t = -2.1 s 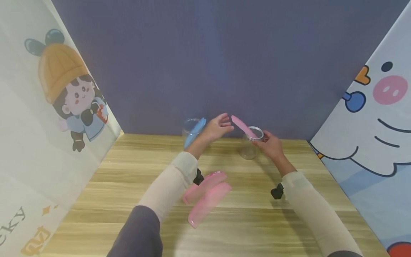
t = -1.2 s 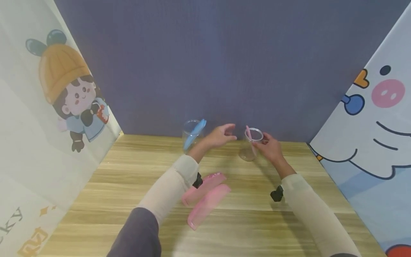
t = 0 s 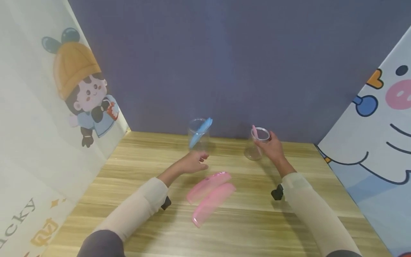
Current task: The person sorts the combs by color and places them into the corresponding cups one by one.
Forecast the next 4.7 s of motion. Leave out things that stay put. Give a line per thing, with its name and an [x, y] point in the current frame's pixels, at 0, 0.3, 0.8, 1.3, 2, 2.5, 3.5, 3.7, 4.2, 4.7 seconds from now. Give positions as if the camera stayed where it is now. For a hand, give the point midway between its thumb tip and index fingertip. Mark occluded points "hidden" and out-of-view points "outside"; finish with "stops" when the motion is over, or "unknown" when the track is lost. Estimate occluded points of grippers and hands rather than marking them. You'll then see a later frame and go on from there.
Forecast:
pink comb: [208, 186] [208, 186] [208, 184] [208, 182] [208, 177] [208, 171] [212, 160] [214, 154] [224, 140] [240, 128]
left hand: [210, 162] [202, 170] [196, 194] [193, 193] [192, 181] [194, 172] [200, 158] [203, 152] [210, 138] [226, 125]

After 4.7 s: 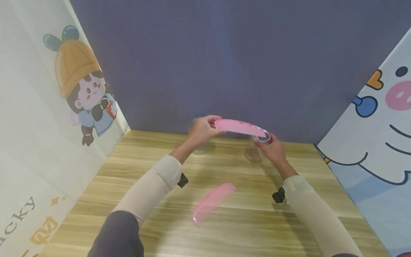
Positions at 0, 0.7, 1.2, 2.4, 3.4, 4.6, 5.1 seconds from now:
pink comb: [240, 128] [248, 123] [251, 122] [258, 138] stops
pink comb: [213, 203] [213, 203] [213, 203] [213, 203] [213, 202] [212, 191] [213, 189]
left hand: [226, 125] [239, 116] [246, 110] [224, 144] [202, 201] [193, 199] [191, 193]

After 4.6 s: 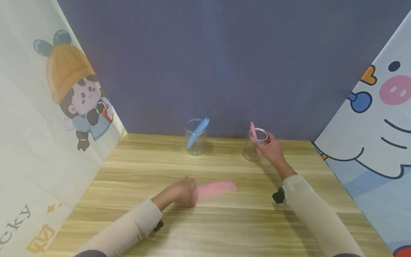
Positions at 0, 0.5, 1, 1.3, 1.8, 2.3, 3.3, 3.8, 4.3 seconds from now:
pink comb: [211, 192] [212, 190] [210, 184] [211, 181] [214, 174] [221, 159] [240, 127] [248, 122] [251, 121]
left hand: [192, 201] [190, 195] [192, 184] [195, 178] [202, 169] [209, 154] [227, 122] [238, 116] [246, 109]

